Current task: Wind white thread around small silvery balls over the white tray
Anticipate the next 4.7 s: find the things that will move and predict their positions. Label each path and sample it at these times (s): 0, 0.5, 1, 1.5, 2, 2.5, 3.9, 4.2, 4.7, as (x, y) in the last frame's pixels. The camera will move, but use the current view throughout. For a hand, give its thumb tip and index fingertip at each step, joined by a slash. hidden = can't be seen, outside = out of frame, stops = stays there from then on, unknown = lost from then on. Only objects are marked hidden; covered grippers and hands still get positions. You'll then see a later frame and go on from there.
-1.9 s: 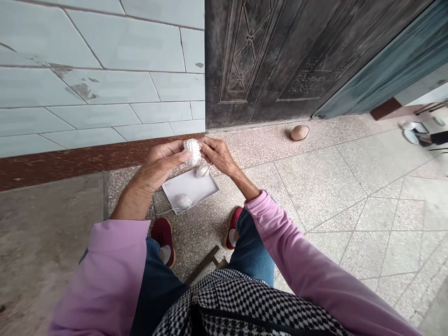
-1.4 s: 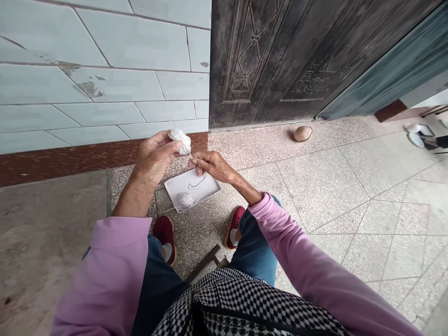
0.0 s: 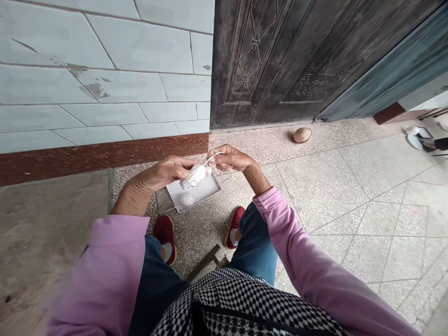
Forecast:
oblong white thread bundle: (198, 169) (192, 168) (185, 142) (205, 163) (188, 140) (190, 142) (196, 144) (190, 147) (205, 150)
right hand: (204, 159)/(211, 164) (205, 138)/(212, 152) (180, 158)/(192, 170) (196, 143)/(209, 152) (194, 153)/(189, 153) (187, 148)/(191, 153) (192, 146)/(202, 158) (188, 151)/(199, 161) (199, 134)/(212, 150)

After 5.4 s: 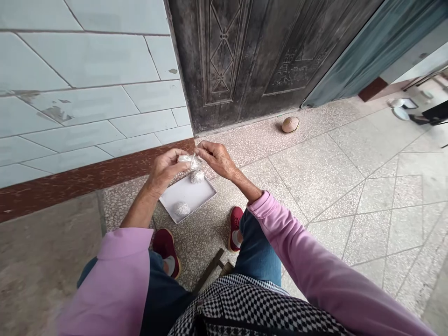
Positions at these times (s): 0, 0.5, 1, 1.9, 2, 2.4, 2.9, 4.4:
oblong white thread bundle: (189, 161) (185, 161) (177, 156) (174, 156) (179, 164) (185, 160) (188, 163) (176, 154)
left hand: (192, 163)/(186, 156) (183, 162)/(176, 155) (182, 161)/(171, 154) (178, 163)/(168, 156) (181, 167)/(175, 159) (189, 165)/(180, 154) (194, 165)/(184, 155) (181, 155)/(173, 150)
right hand: (183, 146)/(198, 158) (178, 149)/(193, 160) (174, 162)/(184, 170) (168, 162)/(183, 170) (171, 156)/(186, 165) (173, 144)/(194, 156) (176, 143)/(193, 155) (175, 150)/(192, 161)

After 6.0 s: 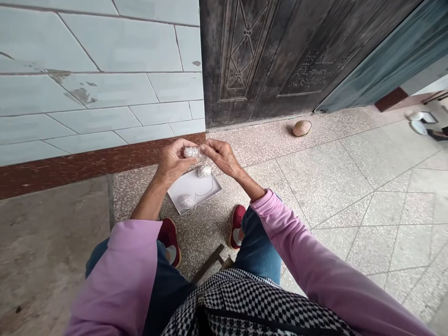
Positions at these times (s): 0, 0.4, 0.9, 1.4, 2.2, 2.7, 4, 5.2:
oblong white thread bundle: (193, 153) (200, 154) (201, 152) (195, 143) (198, 152) (179, 145) (190, 152) (180, 144)
small white thread ball: (188, 201) (188, 201) (188, 201) (188, 201) (188, 201) (188, 201) (198, 194) (205, 183)
left hand: (204, 159)/(194, 150) (205, 156)/(196, 148) (205, 152)/(200, 145) (197, 146)/(190, 140) (200, 153)/(196, 149) (190, 149)/(177, 143) (200, 158)/(193, 149) (187, 145)/(176, 141)
right hand: (188, 142)/(203, 156) (192, 132)/(210, 149) (197, 129)/(211, 146) (197, 139)/(209, 151) (192, 136)/(210, 150) (170, 154)/(188, 166) (181, 147)/(199, 158) (173, 162)/(190, 171)

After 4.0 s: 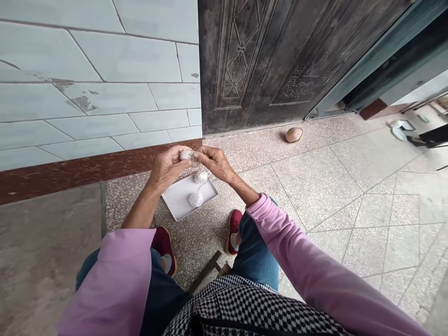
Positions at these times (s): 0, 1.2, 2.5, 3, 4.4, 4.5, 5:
oblong white thread bundle: (188, 157) (178, 149) (180, 148) (196, 155) (198, 155) (199, 157) (192, 172)
small white thread ball: (195, 199) (202, 188) stops
left hand: (198, 163)/(191, 154) (186, 150)/(174, 146) (191, 152)/(175, 145) (204, 156)/(199, 156) (201, 157)/(200, 152) (202, 160)/(201, 157) (197, 176)/(188, 175)
right hand: (180, 152)/(197, 163) (172, 167)/(188, 175) (177, 159)/(190, 169) (187, 143)/(211, 153) (186, 136)/(210, 151) (187, 135)/(209, 152) (183, 161)/(201, 163)

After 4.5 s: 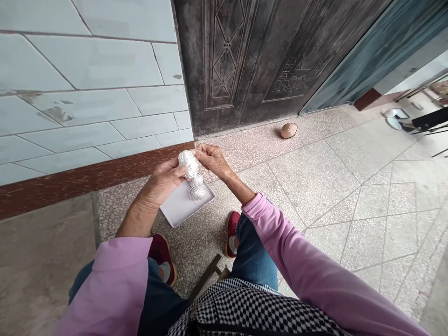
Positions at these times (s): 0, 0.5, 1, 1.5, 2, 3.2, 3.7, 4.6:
oblong white thread bundle: (188, 164) (183, 179) (174, 161) (175, 158) (167, 157) (165, 157) (185, 163) (175, 160)
left hand: (191, 167)/(191, 163) (189, 183)/(179, 182) (181, 162)/(177, 160) (180, 157)/(175, 154) (172, 159)/(161, 152) (172, 160)/(153, 153) (193, 168)/(186, 159) (187, 166)/(174, 155)
right hand: (173, 142)/(199, 157) (172, 168)/(191, 169) (172, 156)/(189, 163) (177, 156)/(192, 162) (171, 165)/(181, 175) (164, 176)/(175, 185) (182, 148)/(198, 161) (168, 161)/(185, 171)

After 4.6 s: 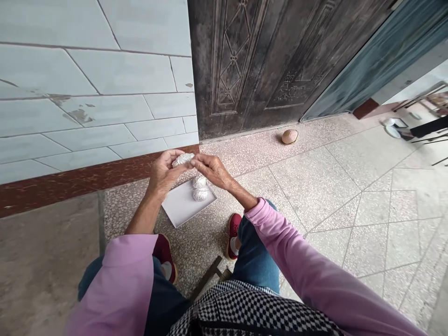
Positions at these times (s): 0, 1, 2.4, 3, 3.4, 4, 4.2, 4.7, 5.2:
oblong white thread bundle: (183, 160) (187, 160) (196, 177) (199, 164) (185, 158) (181, 175) (173, 182) (162, 159) (184, 172)
small white thread ball: (199, 194) (199, 194) (199, 194) (199, 194) (199, 194) (199, 194) (191, 199) stops
left hand: (195, 165)/(183, 155) (197, 167)/(180, 155) (204, 181)/(202, 166) (199, 165)/(198, 154) (189, 157)/(183, 152) (183, 167)/(181, 171) (175, 176)/(174, 173) (163, 157)/(157, 151) (188, 179)/(185, 166)
right hand: (178, 160)/(192, 170) (183, 165)/(198, 172) (183, 163)/(207, 168) (189, 151)/(206, 161) (181, 161)/(200, 169) (162, 156)/(191, 165) (145, 156)/(184, 162) (162, 172)/(180, 178) (172, 155)/(195, 166)

